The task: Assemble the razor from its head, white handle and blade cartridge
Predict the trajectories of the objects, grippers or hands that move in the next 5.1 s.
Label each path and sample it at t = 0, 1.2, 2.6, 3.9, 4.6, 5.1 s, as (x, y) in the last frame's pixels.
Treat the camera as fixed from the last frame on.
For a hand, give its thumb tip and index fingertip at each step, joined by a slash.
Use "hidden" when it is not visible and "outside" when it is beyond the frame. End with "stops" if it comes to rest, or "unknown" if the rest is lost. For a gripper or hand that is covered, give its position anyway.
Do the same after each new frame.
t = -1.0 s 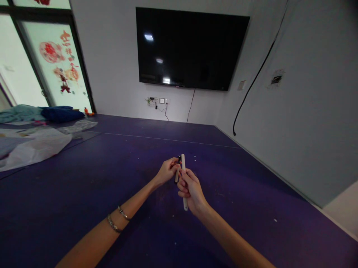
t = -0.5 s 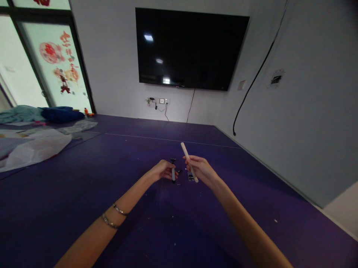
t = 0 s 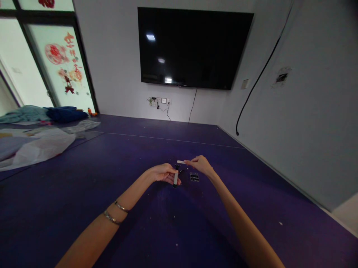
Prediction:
grey and black razor handle: (176, 177) (178, 183) (178, 183) (175, 168) (175, 170) (176, 171)
long curved white handle: hidden (193, 166) (195, 166) (195, 175) (189, 189) (189, 188)
left hand: (179, 172)/(179, 178) (183, 177)/(181, 178) (182, 176)/(181, 177) (180, 162)/(180, 161) (181, 164)/(181, 163) (181, 165)/(182, 164)

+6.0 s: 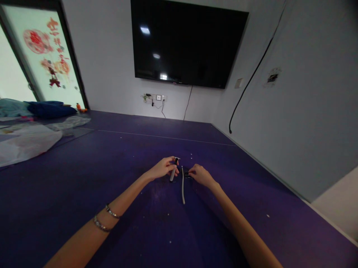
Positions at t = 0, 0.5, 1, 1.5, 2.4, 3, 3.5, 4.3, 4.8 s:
grey and black razor handle: (173, 172) (173, 173) (174, 173) (175, 172) (181, 171) stops
dark razor blade cartridge: hidden (188, 173) (189, 165) (186, 161) (183, 156) stops
left hand: (179, 167)/(178, 165) (178, 167)/(178, 166) (179, 167)/(179, 165) (179, 167)/(178, 164) (187, 172)/(182, 170) (187, 172)/(181, 170) (186, 171)/(181, 170) stops
right hand: (190, 173)/(188, 173) (190, 173)/(188, 174) (191, 167)/(188, 166) (190, 166)/(187, 162) (188, 157)/(185, 156) stops

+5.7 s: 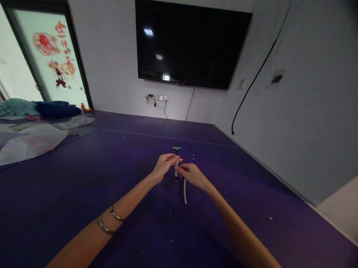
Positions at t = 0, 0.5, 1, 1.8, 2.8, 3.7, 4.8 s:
grey and black razor handle: (177, 165) (180, 177) (179, 185) stops
dark razor blade cartridge: (177, 148) (180, 165) (178, 171) stops
dark razor blade cartridge: (178, 169) (178, 169) (178, 169) (178, 169) (178, 168) hidden (185, 162)
left hand: (180, 157)/(180, 158) (169, 159)/(170, 159) unknown
right hand: (176, 168)/(177, 176) (180, 174)/(184, 185) (178, 184)/(181, 190) (188, 173)/(191, 181) (206, 170)/(205, 177) (205, 171)/(205, 178) (188, 167)/(188, 165)

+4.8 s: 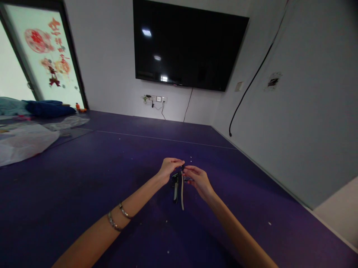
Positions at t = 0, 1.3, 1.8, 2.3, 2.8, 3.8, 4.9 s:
dark razor blade cartridge: (183, 165) (186, 170) (191, 173) (188, 174) (188, 175) hidden hidden
left hand: (185, 162)/(184, 163) (183, 172)/(183, 172) (186, 182)/(189, 171) (186, 181)/(188, 176) (186, 182)/(189, 177) (189, 180)/(190, 171) (180, 191)/(176, 189)
right hand: (186, 171)/(186, 168) (191, 170)/(190, 169) (194, 173)/(193, 173) (192, 175)/(190, 175) (192, 176)/(190, 176) (197, 173)/(195, 172) (196, 174)/(194, 173)

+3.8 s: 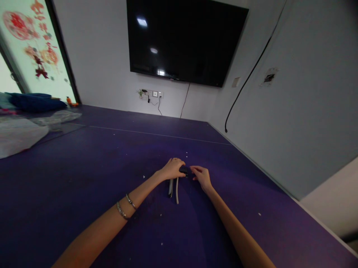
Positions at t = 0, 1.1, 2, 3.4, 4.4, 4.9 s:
grey and black razor handle: (171, 186) (172, 188) (177, 173) (229, 184) (232, 187) (232, 187)
long curved white handle: (177, 186) (177, 186) (177, 186) (177, 182) (188, 179) (229, 173)
dark razor blade cartridge: hidden (171, 171) (178, 161) (221, 171) stops
left hand: (184, 175)/(185, 166) (175, 186)/(171, 184) (180, 177)/(177, 178) (180, 188)/(175, 187) (188, 187)/(183, 187) (196, 182)/(189, 184)
right hand: (192, 169)/(190, 167) (191, 169)/(189, 168) (180, 169)/(180, 168) (227, 180)/(226, 181) (184, 172)/(186, 168) (223, 163)/(221, 164)

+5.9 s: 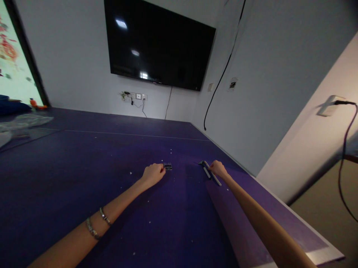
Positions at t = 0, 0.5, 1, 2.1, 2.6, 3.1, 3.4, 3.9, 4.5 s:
small tray of blade cartridges: (168, 167) (168, 167) (168, 166) (205, 166) (216, 169) stops
left hand: (164, 169)/(162, 172) (164, 170)/(163, 161) (166, 169)/(167, 162) (176, 173)/(175, 165) (167, 174)/(167, 171) (166, 174)/(167, 170) (166, 173)/(167, 171) (157, 167)/(158, 165) (137, 168)/(136, 163)
right hand: (209, 169)/(210, 170) (215, 164)/(217, 168) (208, 168)/(207, 170) (208, 173)/(205, 166) (220, 173)/(214, 165) (220, 175)/(214, 166) (220, 174)/(215, 164) (200, 160)/(198, 157) (173, 170)/(175, 164)

